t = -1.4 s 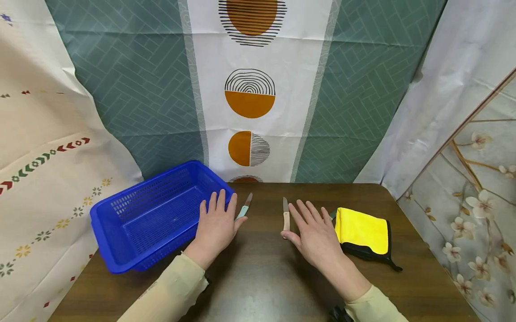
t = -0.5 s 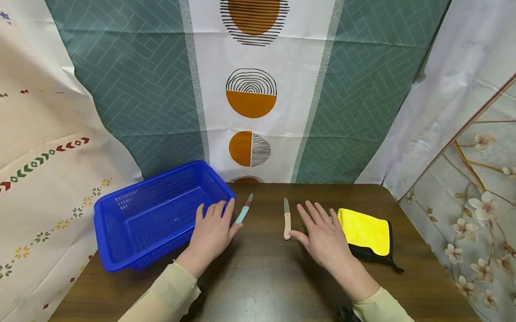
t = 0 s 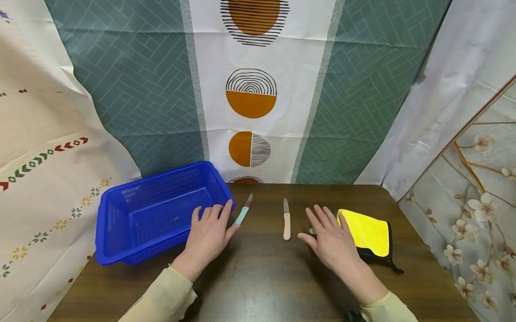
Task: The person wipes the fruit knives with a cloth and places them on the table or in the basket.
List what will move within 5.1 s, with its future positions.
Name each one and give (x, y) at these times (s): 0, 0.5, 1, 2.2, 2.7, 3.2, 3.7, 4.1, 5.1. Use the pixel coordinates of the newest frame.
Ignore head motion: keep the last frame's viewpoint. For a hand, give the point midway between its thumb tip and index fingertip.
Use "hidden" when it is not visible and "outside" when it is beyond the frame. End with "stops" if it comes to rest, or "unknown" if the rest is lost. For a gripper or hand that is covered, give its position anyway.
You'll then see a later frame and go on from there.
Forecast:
blue plastic basket: (164, 214) (165, 210) (166, 207) (164, 203) (169, 203) stops
left hand: (233, 214) (229, 214) (225, 214) (216, 219) (220, 220) (221, 219) (237, 216) (250, 220) (262, 223)
right hand: (302, 224) (311, 224) (332, 222) (342, 231) (342, 237) (342, 227) (342, 227) (347, 235) (346, 232)

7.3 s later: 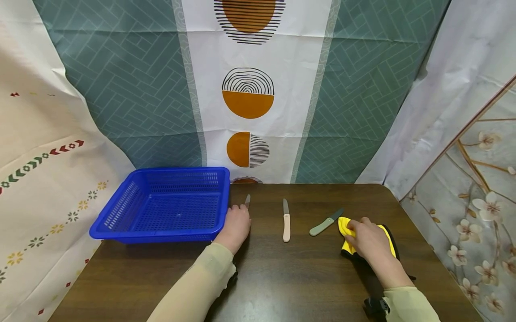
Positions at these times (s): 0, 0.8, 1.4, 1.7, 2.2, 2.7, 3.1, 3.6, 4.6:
fruit knife with light blue handle: (247, 203) (251, 212) (255, 216) stops
yellow cloth with black edge: (366, 241) (365, 243) (356, 239) (343, 236) (325, 231) (310, 228) (294, 224) (289, 225) (288, 227)
left hand: (243, 216) (243, 218) (248, 224) stops
right hand: (346, 234) (348, 236) (344, 231) (333, 225) (312, 220) (298, 215) (281, 212) (276, 215) (275, 217)

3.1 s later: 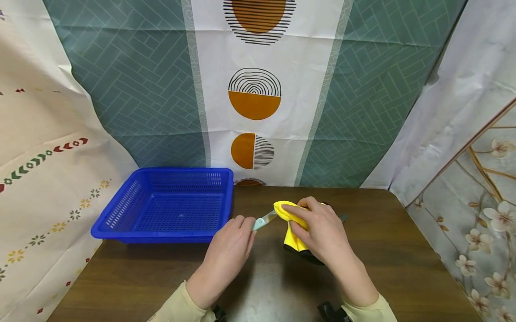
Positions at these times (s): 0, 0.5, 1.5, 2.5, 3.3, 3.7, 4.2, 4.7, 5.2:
yellow cloth with black edge: (300, 229) (294, 230) (293, 231) (310, 225) (285, 235) (286, 234) (293, 230) (300, 227) (313, 224)
right hand: (287, 216) (281, 219) (280, 221) (300, 210) (272, 226) (274, 224) (280, 220) (289, 216) (302, 209)

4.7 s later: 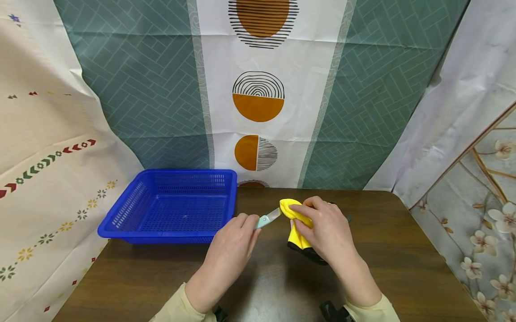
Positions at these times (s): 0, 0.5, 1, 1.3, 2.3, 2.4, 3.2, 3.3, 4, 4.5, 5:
yellow cloth with black edge: (303, 227) (316, 224) (292, 232) (291, 233) (304, 227) (307, 226) (312, 223) (311, 223) (307, 223) (303, 225) (290, 233)
right hand: (292, 216) (306, 209) (281, 222) (278, 225) (294, 215) (297, 213) (304, 208) (304, 208) (298, 210) (291, 213) (278, 222)

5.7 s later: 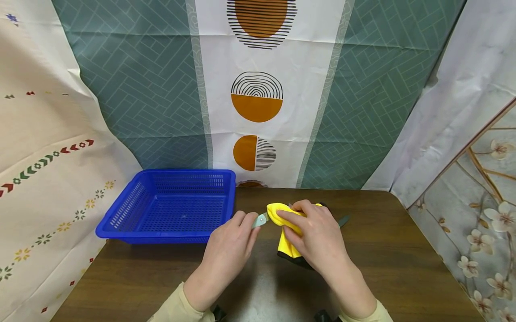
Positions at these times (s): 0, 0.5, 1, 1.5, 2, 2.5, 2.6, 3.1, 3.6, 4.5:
yellow cloth with black edge: (292, 231) (300, 228) (308, 225) (304, 225) (287, 234) (289, 233) (291, 233) (301, 229) (310, 227) (288, 234)
right hand: (280, 221) (289, 216) (298, 212) (293, 214) (274, 225) (277, 223) (279, 222) (289, 217) (300, 212) (276, 225)

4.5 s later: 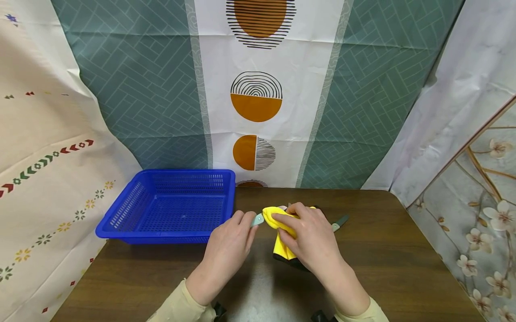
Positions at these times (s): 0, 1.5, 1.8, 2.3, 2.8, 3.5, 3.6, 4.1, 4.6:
fruit knife with light blue handle: (259, 218) (257, 215) (254, 213) (238, 208) (224, 205) (202, 196) (200, 195) (181, 196) (170, 199)
yellow cloth with black edge: (288, 233) (307, 226) (305, 226) (310, 226) (321, 231) (337, 233) (338, 234) (343, 235) (351, 235)
left hand: (254, 225) (249, 220) (247, 219) (232, 215) (217, 211) (194, 205) (191, 204) (173, 204) (162, 209)
right hand: (275, 224) (297, 212) (295, 212) (300, 212) (311, 217) (326, 220) (327, 220) (332, 221) (341, 221)

